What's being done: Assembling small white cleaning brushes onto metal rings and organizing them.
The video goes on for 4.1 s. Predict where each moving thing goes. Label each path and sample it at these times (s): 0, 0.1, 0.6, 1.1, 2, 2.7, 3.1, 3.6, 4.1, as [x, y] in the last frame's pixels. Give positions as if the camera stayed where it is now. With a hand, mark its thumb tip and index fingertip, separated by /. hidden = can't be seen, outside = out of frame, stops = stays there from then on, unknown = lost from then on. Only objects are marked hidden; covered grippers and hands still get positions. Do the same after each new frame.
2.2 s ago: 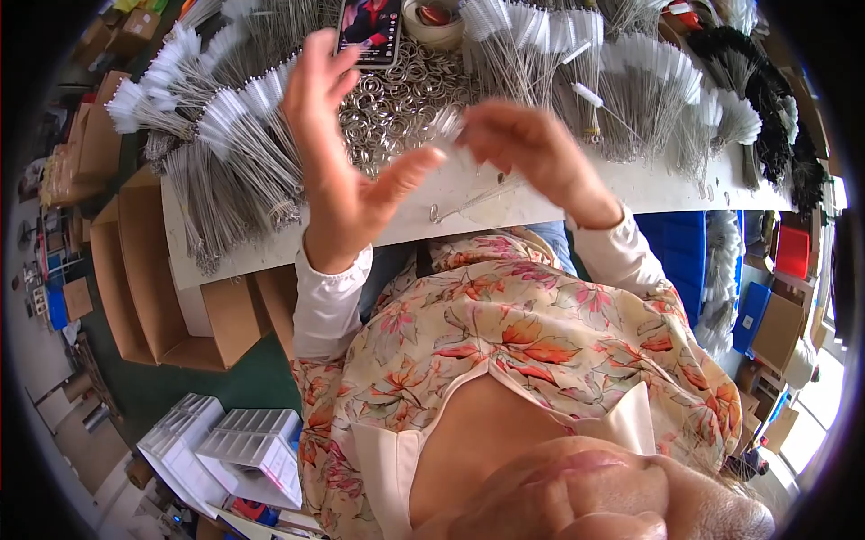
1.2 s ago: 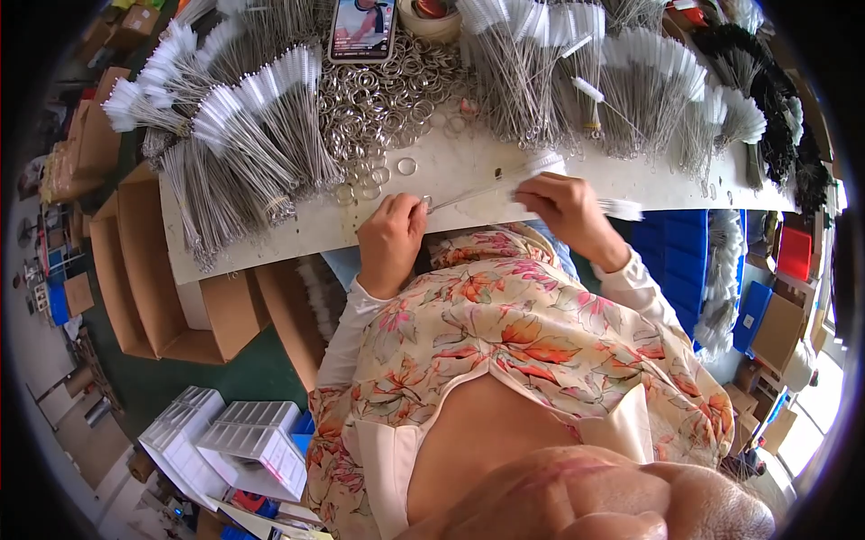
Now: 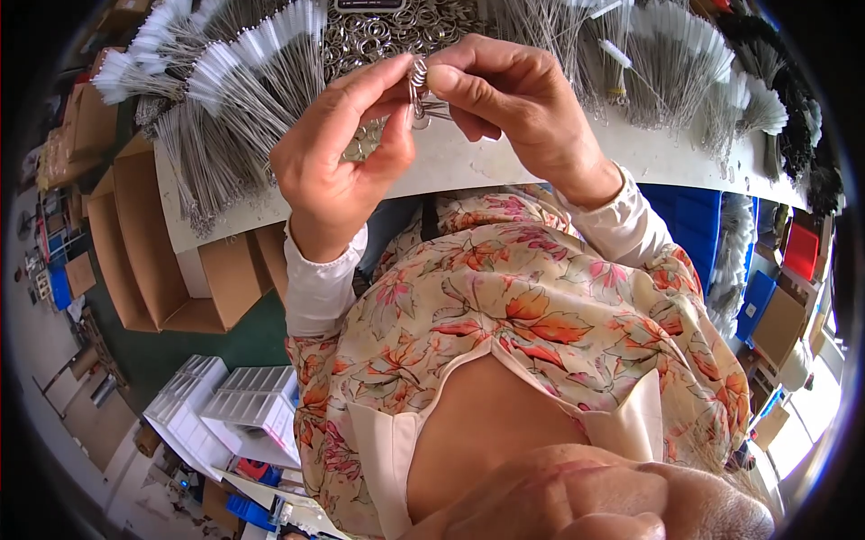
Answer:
bunch of white wire brushes: [453, 103] [454, 108] [435, 108] [449, 138] [316, 291] hidden hidden hidden hidden
metal ring with white brushes: [422, 97] [416, 98] [423, 84] [412, 109] [323, 280] hidden hidden hidden hidden
left hand: [400, 102]/[399, 58] [396, 97]/[397, 52] [399, 66]/[405, 57] [375, 101]/[386, 75] [343, 246]/[346, 246] [301, 240]/[310, 226] [203, 11]/[211, 13] [221, 25]/[218, 35] outside
right hand: [439, 81]/[421, 85] [432, 85]/[419, 86] [453, 83]/[438, 82] [431, 99]/[411, 90] [404, 172]/[398, 168] [401, 169]/[397, 165] [511, 9]/outside outside unknown

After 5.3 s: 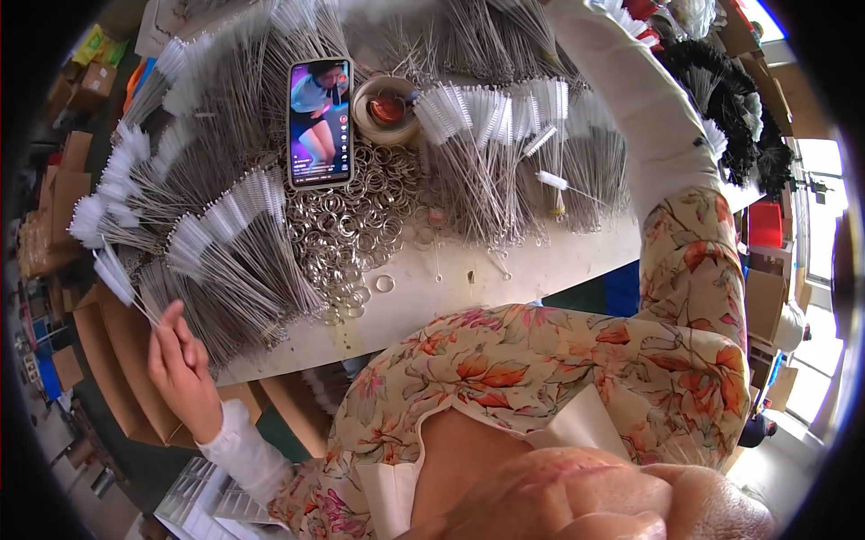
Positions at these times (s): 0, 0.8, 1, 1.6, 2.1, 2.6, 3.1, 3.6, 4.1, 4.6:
bunch of white wire brushes: [135, 300] [159, 324] [213, 232] [437, 286] [551, 251] [541, 288] [541, 261] [458, 259] [445, 287] [483, 264]
metal ring: hidden hidden hidden hidden hidden hidden hidden [405, 250] [378, 274] [386, 284]
left hand: [157, 326]/[173, 303] [210, 349]/[223, 327] [297, 276]/[290, 247] [447, 273]/[448, 265] [459, 319]/[456, 300] [458, 298]/[464, 288] [416, 248]/[408, 241] [404, 266]/[400, 263] [373, 293]/[372, 272] [374, 315]/[384, 299]
right hand: outside outside [357, 9]/[319, 37] [461, 210]/[439, 226] [488, 296]/[490, 292] [501, 305]/[500, 307] [483, 270]/[476, 269] [440, 273]/[434, 275] [402, 319]/[397, 314] [418, 326]/[408, 329]

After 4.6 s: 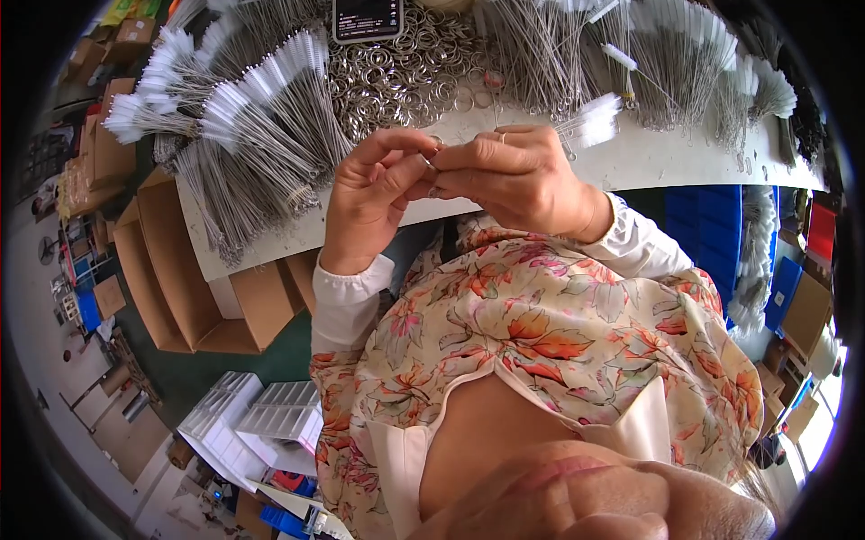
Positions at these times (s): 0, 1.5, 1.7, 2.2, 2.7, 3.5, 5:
bunch of white wire brushes: [547, 138] [472, 160] [465, 158] [499, 154] stops
metal ring: [432, 151] [416, 145] [413, 146] [412, 145] [409, 168] stops
bunch of white wire brushes: hidden hidden hidden hidden hidden [170, 140] [190, 181]
left hand: [410, 157]/[425, 140] [407, 161]/[401, 126] [408, 162]/[403, 130] [396, 152]/[393, 121] [319, 97]/[310, 104] [197, 157]/[198, 158] [210, 198]/[208, 200]
right hand: [466, 184]/[452, 180] [431, 144]/[427, 157] [426, 147]/[423, 150] [437, 167]/[434, 160] [490, 77]/[489, 66] [482, 52]/[474, 36] [716, 41]/[713, 48]

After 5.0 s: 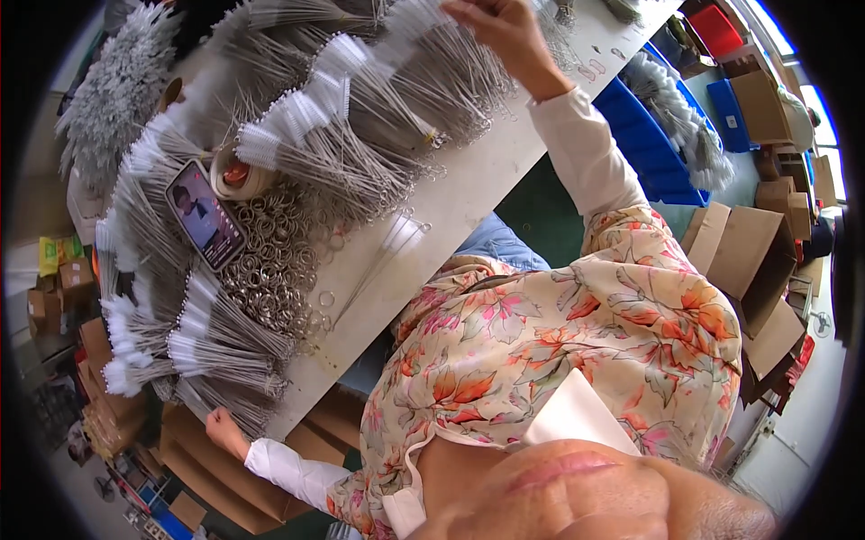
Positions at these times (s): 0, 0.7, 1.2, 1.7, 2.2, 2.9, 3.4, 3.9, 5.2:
bunch of white wire brushes: [376, 267] [376, 267] [376, 267] [376, 267] [376, 267] [376, 267] [376, 267] [370, 278] [305, 335]
metal ring: [324, 324] [324, 324] [324, 324] hidden hidden hidden [327, 318] [331, 327] [280, 347]
bunch of white wire brushes: [197, 402] [180, 409] [187, 349] [318, 389] [291, 328] [424, 281] [517, 184] [403, 256] [318, 323]
left hand: [220, 408]/[220, 409] [200, 417]/[196, 412] [227, 368]/[229, 341] [275, 328]/[255, 333] [293, 356]/[194, 351] [367, 330]/[344, 323] [338, 320]/[329, 324] [336, 327]/[330, 328] [284, 345]/[256, 329]
right hand: [454, 7]/[460, 15] outside [341, 74]/[314, 85] [271, 287]/[258, 284] [304, 301]/[302, 306] [394, 301]/[404, 302] [454, 214]/[456, 211] [365, 317]/[365, 311] [307, 329]/[312, 329]

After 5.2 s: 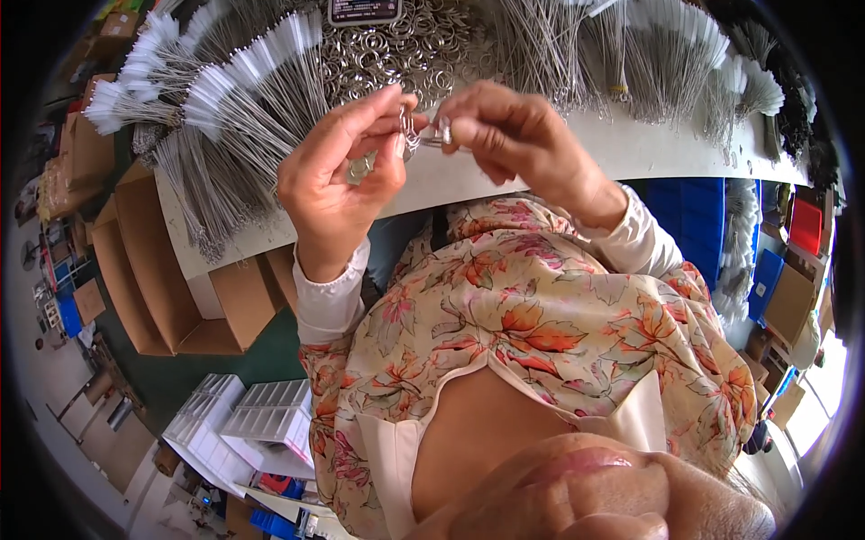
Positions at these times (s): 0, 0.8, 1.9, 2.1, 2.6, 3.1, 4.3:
bunch of white wire brushes: [432, 140] [447, 136] [475, 187] [443, 187] [440, 340] [317, 323] hidden
metal ring: [404, 127] [411, 91] [450, 97] [426, 94] [462, 227] hidden hidden
bunch of white wire brushes: [466, 138] [442, 139] [414, 145] [400, 138] [375, 236] [323, 316] hidden
left hand: [393, 133]/[392, 86] [391, 97]/[400, 48] [376, 72]/[400, 62] [359, 73]/[391, 61] [426, 185]/[416, 164] [335, 284]/[332, 277] [158, 66]/[173, 58]
right hand: [454, 133]/[444, 140] [440, 115]/[432, 104] [449, 117]/[441, 109] [408, 120]/[416, 101] [470, 170]/[457, 169] [422, 138]/[409, 151] [553, 21]/[534, 32]

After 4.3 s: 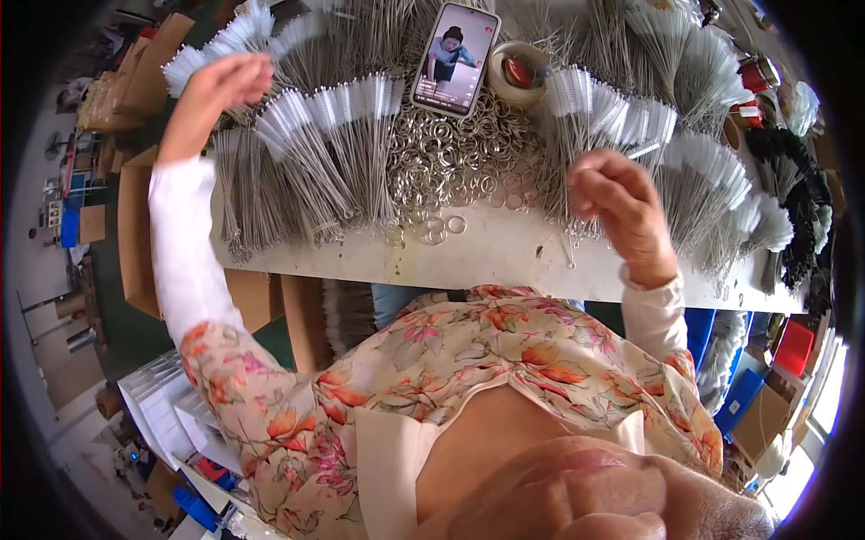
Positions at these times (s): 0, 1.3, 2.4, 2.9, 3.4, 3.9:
bunch of white wire brushes: hidden outside [222, 159] [231, 202] [357, 143] [485, 287]
left hand: [252, 69]/[266, 65] [357, 11]/[351, 14] [229, 188]/[256, 174] [236, 230]/[260, 221] [427, 182]/[426, 149] [508, 237]/[520, 225]
right hand: [589, 175]/[572, 180] outside [630, 9]/outside outside [510, 74]/[477, 80] [536, 169]/[509, 172]

